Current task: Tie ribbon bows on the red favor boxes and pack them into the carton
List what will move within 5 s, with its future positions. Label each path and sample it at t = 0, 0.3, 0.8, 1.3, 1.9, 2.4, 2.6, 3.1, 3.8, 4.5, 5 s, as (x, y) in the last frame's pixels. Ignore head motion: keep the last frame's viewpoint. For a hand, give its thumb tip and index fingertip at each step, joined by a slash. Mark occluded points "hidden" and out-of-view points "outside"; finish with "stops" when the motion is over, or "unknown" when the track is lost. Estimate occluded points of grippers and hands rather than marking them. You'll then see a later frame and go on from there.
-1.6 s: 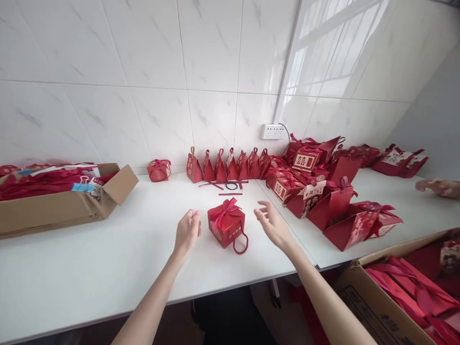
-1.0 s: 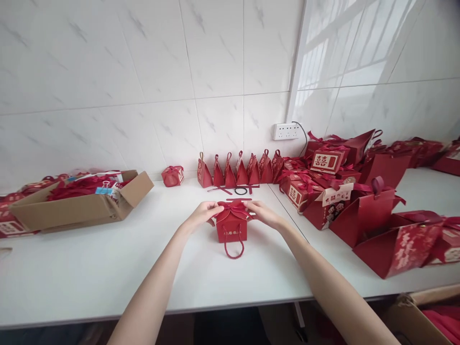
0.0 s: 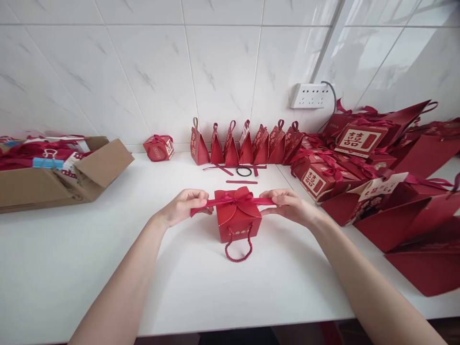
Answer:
red favor box with red cord handle: (238, 216) (238, 216) (239, 216) (238, 217) (238, 216) (239, 219) (239, 220) (239, 223) (252, 270) (250, 286) (248, 294)
left hand: (208, 203)/(195, 207) (180, 186)/(168, 195) (156, 181)/(152, 192) (151, 179)/(150, 195) (225, 209)/(212, 219) (219, 209)/(208, 215) (218, 211)/(208, 217) (216, 213)/(205, 217) (227, 254)/(212, 258) (238, 263)/(214, 267) (236, 248)/(235, 258)
right hand: (273, 198)/(281, 204) (300, 179)/(307, 189) (339, 172)/(340, 189) (348, 172)/(345, 190) (254, 200)/(261, 212) (261, 205)/(269, 216) (263, 209)/(270, 217) (264, 211)/(272, 219) (264, 243)/(260, 247) (247, 242)/(242, 229) (241, 250)/(237, 253)

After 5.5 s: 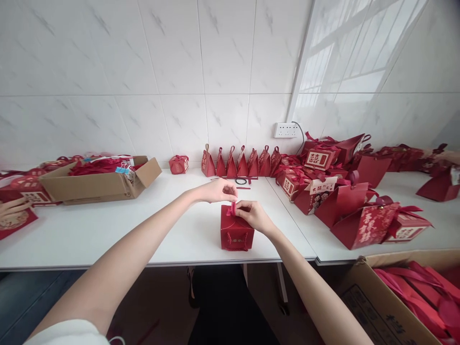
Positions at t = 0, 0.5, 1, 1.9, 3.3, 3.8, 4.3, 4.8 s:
left hand: (238, 200)/(235, 200) (232, 211)/(232, 212) (235, 206)/(233, 217) (233, 208)/(236, 217) (232, 205)/(235, 217) (229, 206)/(232, 218) (230, 211)/(231, 215) (222, 216)/(220, 220)
right hand: (232, 209)/(232, 214) (234, 209)/(235, 213) (237, 208)/(236, 212) (239, 215)/(239, 216) (239, 212)/(241, 220) (238, 212)/(244, 223) (241, 215)/(240, 221) (246, 214)/(242, 218)

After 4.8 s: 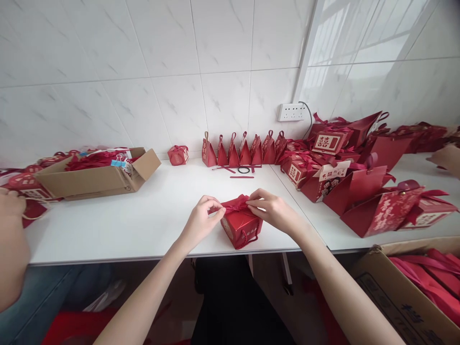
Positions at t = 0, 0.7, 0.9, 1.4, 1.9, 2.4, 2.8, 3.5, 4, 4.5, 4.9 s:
left hand: (224, 209)/(222, 214) (220, 202)/(221, 213) (212, 208)/(215, 220) (220, 211)/(218, 224) (221, 206)/(218, 219) (232, 207)/(228, 214) stops
right hand: (250, 206)/(245, 211) (260, 203)/(255, 204) (267, 202)/(261, 207) (259, 209)/(256, 215) (268, 203)/(263, 210) (245, 206)/(255, 213) (248, 199)/(253, 212) (250, 199)/(253, 210) (256, 196)/(261, 210) (255, 199)/(265, 216) (255, 200)/(257, 212)

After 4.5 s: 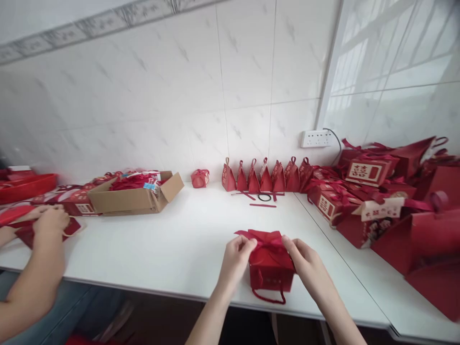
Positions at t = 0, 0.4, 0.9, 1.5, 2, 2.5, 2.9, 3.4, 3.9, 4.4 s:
red favor box with red cord handle: (270, 262) (269, 255) (269, 257) (268, 260) (270, 262) (268, 260) (269, 261) (268, 261) (267, 259) (250, 251)
left hand: (254, 238)/(246, 252) (256, 239)/(248, 250) (256, 244)/(246, 254) (251, 232)/(244, 238) (267, 241)/(273, 240) (250, 234)/(246, 232) (252, 240)/(244, 252) (249, 244)/(244, 255) (247, 242)/(245, 249) (224, 240)/(215, 230)
right hand: (280, 235)/(292, 257) (279, 237)/(282, 251) (284, 235)/(293, 255) (286, 229)/(288, 242) (267, 217)/(280, 224) (278, 237)/(302, 258) (279, 236)/(286, 249) (283, 236)/(288, 250) (291, 232)/(293, 247) (316, 260)/(308, 284)

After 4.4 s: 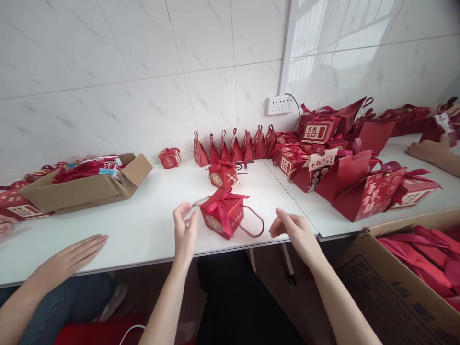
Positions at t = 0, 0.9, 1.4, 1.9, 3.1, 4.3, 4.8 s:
red favor box with red cord handle: (223, 213) (234, 213) (294, 214) outside hidden hidden hidden
left hand: (197, 209)/(189, 202) (217, 219)/(216, 227) (239, 222)/(238, 227) (384, 269)/(409, 252) unknown
right hand: (273, 206)/(268, 225) (243, 229)/(248, 189) (303, 231)/(331, 191) outside unknown

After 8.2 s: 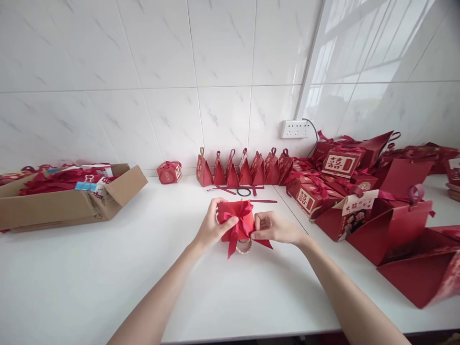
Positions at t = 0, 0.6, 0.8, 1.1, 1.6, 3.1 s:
left hand: (238, 215)/(228, 202) (236, 212)/(230, 202) (240, 216)/(231, 202) (240, 215)/(229, 201) (242, 219)/(233, 204) (226, 205)/(225, 210)
right hand: (250, 235)/(262, 231) (252, 239)/(266, 232) (251, 239)/(266, 233) (249, 242)/(265, 235) (253, 210)/(263, 215) (256, 209)/(259, 212)

